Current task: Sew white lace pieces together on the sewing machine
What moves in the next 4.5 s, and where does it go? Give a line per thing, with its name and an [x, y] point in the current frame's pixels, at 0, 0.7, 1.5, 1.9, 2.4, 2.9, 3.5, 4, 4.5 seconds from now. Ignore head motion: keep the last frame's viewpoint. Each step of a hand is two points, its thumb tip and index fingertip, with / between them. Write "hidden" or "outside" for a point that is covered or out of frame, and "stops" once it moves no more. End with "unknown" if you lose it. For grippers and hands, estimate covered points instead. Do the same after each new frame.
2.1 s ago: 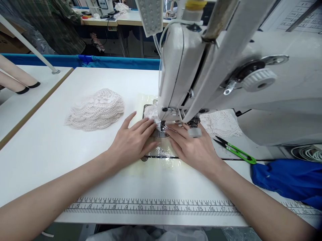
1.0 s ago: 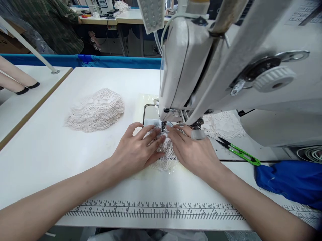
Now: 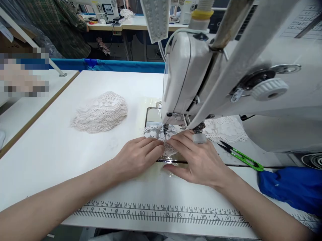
white lace piece: [165, 141] [165, 143] [163, 138] [162, 135] [161, 131] [159, 126] [155, 117] [150, 134] [157, 177]
left hand: [161, 153]/[164, 149] [158, 153]/[167, 147] [157, 147]/[166, 140] [159, 145]/[166, 138] [161, 151]/[165, 143] [161, 149]/[162, 138] [161, 144]/[162, 130] [168, 179]/[163, 167] [156, 142]/[151, 140]
right hand: [168, 159]/[169, 141] [177, 151]/[169, 150] [175, 148]/[166, 145] [179, 145]/[168, 143] [172, 147]/[168, 143] [171, 145]/[169, 140] [171, 143]/[169, 136] [176, 151]/[159, 147] [177, 163]/[174, 177]

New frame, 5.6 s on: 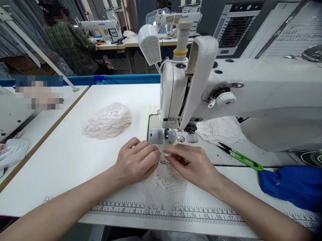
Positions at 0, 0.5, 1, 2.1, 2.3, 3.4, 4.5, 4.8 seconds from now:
white lace piece: [165, 181] [168, 181] [177, 202] [178, 168] [180, 165] [173, 151] [173, 147] [176, 143]
left hand: [156, 153]/[158, 158] [158, 153]/[163, 152] [170, 185]/[169, 186] [163, 158]/[168, 150] [162, 156]/[168, 148] [166, 155]/[170, 144] [164, 153]/[168, 146] [166, 143]/[168, 142]
right hand: [171, 154]/[162, 152] [173, 159]/[171, 162] [172, 175]/[173, 182] [178, 141]/[175, 133] [188, 139]/[183, 137] [180, 143]/[174, 134] [175, 152]/[172, 150] [176, 150]/[171, 143]

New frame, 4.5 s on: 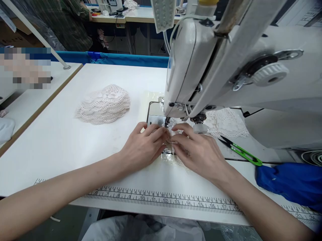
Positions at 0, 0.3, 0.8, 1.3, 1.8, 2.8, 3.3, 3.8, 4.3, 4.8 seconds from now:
white lace piece: [174, 137] [177, 133] [176, 133] [175, 133] [175, 131] [175, 124] [174, 124] [178, 142] [173, 140] [159, 129]
left hand: [164, 142]/[168, 136] [167, 133]/[168, 132] [163, 129]/[165, 131] [166, 149]/[168, 138] [166, 145]/[169, 135] [164, 136]/[165, 129] [165, 135]/[165, 126] [170, 150]/[172, 137] [154, 135]/[160, 134] [163, 137]/[164, 122]
right hand: [176, 142]/[172, 140] [176, 141]/[172, 132] [181, 138]/[174, 134] [180, 144]/[170, 140] [179, 141]/[171, 138] [172, 140]/[169, 132] [170, 139]/[168, 130] [179, 131]/[174, 126] [195, 133]/[180, 134] [184, 140]/[169, 137]

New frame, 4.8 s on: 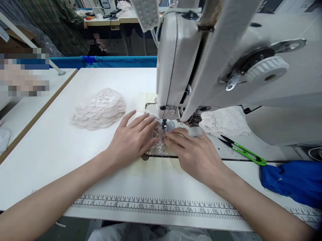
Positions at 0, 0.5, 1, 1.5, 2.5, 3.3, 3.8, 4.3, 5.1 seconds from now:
white lace piece: [155, 133] [155, 128] [153, 129] [155, 130] [156, 131] [153, 125] [152, 123] [152, 121] [150, 114]
left hand: [159, 140]/[160, 124] [163, 152]/[165, 141] [160, 151]/[163, 143] [158, 144]/[163, 135] [157, 147]/[166, 139] [157, 140]/[165, 134] [158, 143]/[165, 135] [159, 143]/[164, 134] [159, 138]/[164, 129]
right hand: [181, 142]/[166, 140] [184, 141]/[169, 142] [179, 142]/[167, 139] [172, 133]/[169, 136] [171, 145]/[166, 143] [169, 142]/[166, 137] [169, 142]/[166, 137] [169, 140]/[165, 134] [170, 137]/[170, 130]

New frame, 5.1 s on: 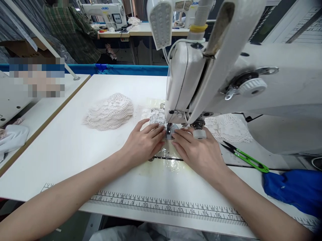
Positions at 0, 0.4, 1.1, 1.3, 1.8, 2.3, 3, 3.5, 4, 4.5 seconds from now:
white lace piece: [156, 117] [158, 121] [148, 149] [149, 148] [148, 147] [148, 148] [150, 179] [103, 147] [108, 93] [107, 109]
left hand: [164, 140]/[169, 132] [154, 130]/[155, 133] [149, 126]/[145, 135] [149, 126]/[145, 134] [148, 125]/[144, 133] [148, 125]/[145, 133] [124, 208]/[134, 188] [78, 126]/[84, 130] [86, 70]/[88, 70] [86, 101]/[90, 102]
right hand: [175, 140]/[174, 133] [177, 142]/[170, 131] [167, 154]/[166, 151] [164, 157]/[165, 154] [163, 162]/[165, 158] [163, 165]/[164, 160] [156, 154]/[148, 161] [122, 140]/[114, 135] [112, 86]/[111, 77] [118, 102]/[110, 94]

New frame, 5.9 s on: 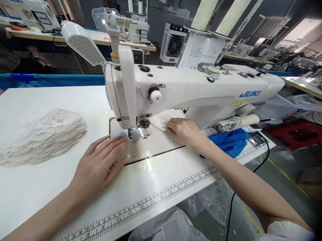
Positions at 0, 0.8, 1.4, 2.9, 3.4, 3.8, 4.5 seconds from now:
white lace piece: [165, 120] [135, 168] [117, 177] [119, 177] [116, 192] [129, 175] [134, 162]
left hand: [125, 158]/[132, 141] [125, 166]/[131, 153] [120, 159]/[125, 156] [113, 160]/[122, 157] [123, 165]/[127, 168] [126, 158]/[123, 147] [132, 161]/[132, 149]
right hand: [171, 127]/[168, 131] [146, 159]/[146, 162] [132, 163]/[131, 144] [135, 164]/[129, 170] [133, 166]/[133, 172] [131, 147]/[132, 151] [141, 144]/[136, 142]

